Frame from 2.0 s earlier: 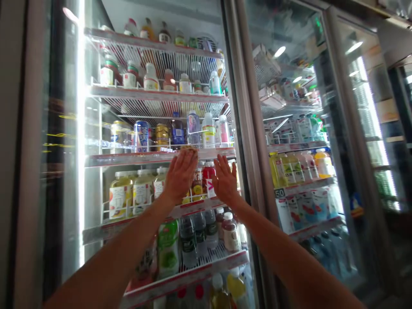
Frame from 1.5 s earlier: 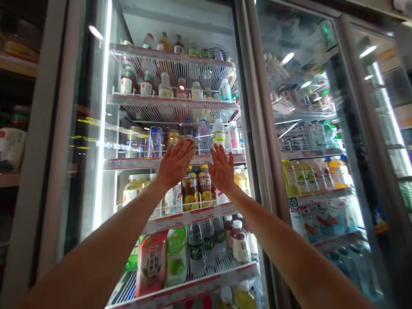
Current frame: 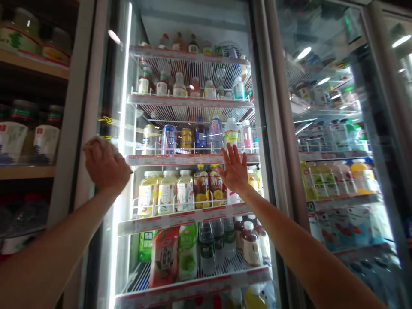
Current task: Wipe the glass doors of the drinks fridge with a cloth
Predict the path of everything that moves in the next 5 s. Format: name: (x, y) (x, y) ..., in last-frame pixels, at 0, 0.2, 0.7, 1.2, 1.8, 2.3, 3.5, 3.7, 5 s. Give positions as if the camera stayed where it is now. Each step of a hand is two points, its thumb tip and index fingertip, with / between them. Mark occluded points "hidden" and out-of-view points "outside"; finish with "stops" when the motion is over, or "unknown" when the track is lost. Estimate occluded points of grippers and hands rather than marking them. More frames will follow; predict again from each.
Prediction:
small beige cleaning cloth: (99, 146) (167, 146) (153, 138) (135, 148) (145, 162) (152, 175) (116, 202) (167, 218) (137, 224)
left hand: (127, 153)/(120, 139) (170, 159)/(173, 147) (169, 154)/(169, 138) (158, 163)/(155, 146) (162, 178)/(158, 161) (160, 192)/(161, 175) (138, 212)/(126, 197) (171, 238)/(176, 223) (153, 241)/(150, 226)
right hand: (218, 165)/(221, 149) (218, 165)/(221, 149) (219, 165)/(222, 148) (215, 164)/(222, 148) (217, 166)/(222, 152) (206, 183)/(207, 167) (209, 201)/(209, 182) (207, 208)/(205, 189) (213, 227)/(209, 208)

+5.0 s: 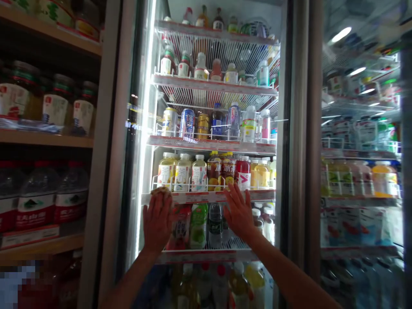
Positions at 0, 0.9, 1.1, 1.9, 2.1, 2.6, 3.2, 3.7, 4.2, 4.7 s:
small beige cleaning cloth: (160, 195) (181, 214) (147, 211) (198, 198) (223, 221) (237, 231) (230, 190) (233, 199) (225, 183) (215, 155)
left hand: (172, 211)/(172, 198) (181, 231)/(186, 218) (165, 225)/(162, 214) (203, 218)/(208, 205) (215, 240)/(227, 229) (229, 249)/(244, 240) (228, 212)/(236, 201) (222, 211)/(237, 205) (219, 198)/(232, 191) (215, 176)/(223, 166)
right hand: (226, 206)/(224, 189) (222, 222)/(220, 205) (225, 225)/(222, 207) (239, 228)/(236, 210) (243, 226)/(242, 209) (260, 222)/(259, 205) (259, 210)/(259, 194) (254, 208)/(254, 192) (252, 203)/(253, 186) (244, 191)/(247, 175)

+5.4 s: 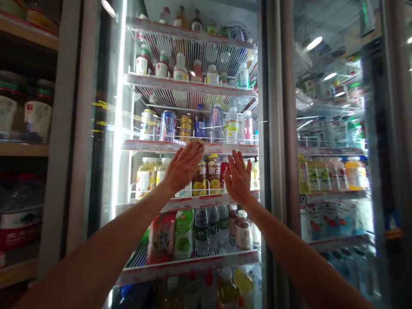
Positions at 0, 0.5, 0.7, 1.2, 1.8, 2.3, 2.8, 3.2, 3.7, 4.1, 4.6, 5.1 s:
small beige cleaning cloth: (197, 145) (185, 125) (212, 143) (227, 136) (253, 160) (252, 211) (246, 216) (235, 221) (208, 198) (199, 192) (176, 167) (164, 132)
left hand: (197, 165)/(205, 153) (195, 146)/(197, 133) (208, 157)/(218, 147) (227, 154)/(234, 141) (247, 175)/(257, 167) (242, 224)/(254, 219) (235, 238)/(246, 232) (225, 249)/(237, 239) (203, 215)/(214, 205) (192, 208)/(204, 200) (176, 186)/(185, 172) (173, 152)/(175, 138)
right hand: (226, 171)/(228, 153) (227, 170)/(227, 154) (227, 170)/(227, 154) (250, 166)/(254, 149) (267, 171)/(270, 154) (263, 184)/(262, 168) (251, 192)/(250, 176) (246, 193)/(245, 176) (226, 194)/(224, 176) (218, 195)/(217, 178) (206, 186)/(204, 168) (203, 185)/(200, 167)

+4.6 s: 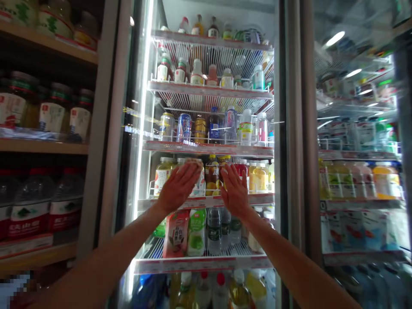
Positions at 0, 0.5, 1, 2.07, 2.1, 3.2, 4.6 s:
small beige cleaning cloth: (194, 166) (184, 132) (170, 139) (177, 146) (174, 145) (162, 157) (187, 181)
left hand: (194, 183)/(202, 171) (192, 151)/(193, 138) (183, 157)/(183, 142) (180, 162)/(182, 148) (179, 162)/(182, 148) (174, 174)/(172, 158) (190, 201)/(182, 183)
right hand: (222, 185)/(221, 168) (218, 184)/(217, 166) (219, 174)/(219, 157) (216, 172)/(214, 157) (217, 172)/(214, 158) (217, 174)/(216, 158) (188, 203)/(184, 184)

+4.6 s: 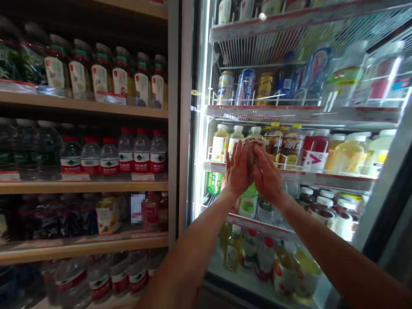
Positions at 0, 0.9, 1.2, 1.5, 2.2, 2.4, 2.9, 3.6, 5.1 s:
small beige cleaning cloth: (253, 146) (267, 136) (251, 180) (252, 183) (327, 194) (266, 190) (291, 209) (358, 225) (291, 205)
left hand: (253, 167)/(246, 148) (212, 187)/(207, 172) (214, 190)/(207, 174) (221, 195)/(209, 179) (221, 195)/(211, 180) (222, 195)/(211, 179) (252, 216)/(247, 199) (252, 218)/(247, 202) unknown
right hand: (254, 167)/(254, 147) (255, 161)/(250, 145) (253, 195)/(240, 183) (256, 198)/(249, 183) (302, 202)/(313, 187) (260, 206)/(259, 190) (291, 226)/(289, 212) (329, 232)/(345, 220) (289, 220)/(284, 204)

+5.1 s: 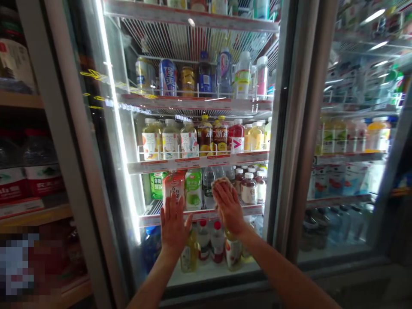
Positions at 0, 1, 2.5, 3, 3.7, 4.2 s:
small beige cleaning cloth: (221, 186) (217, 191) (259, 168) (232, 172) (235, 166) (216, 173)
right hand: (222, 200)/(214, 187) (221, 204)/(210, 194) (247, 181)/(252, 165) (229, 187)/(225, 172) (226, 184)/(223, 169) (214, 190)/(207, 176)

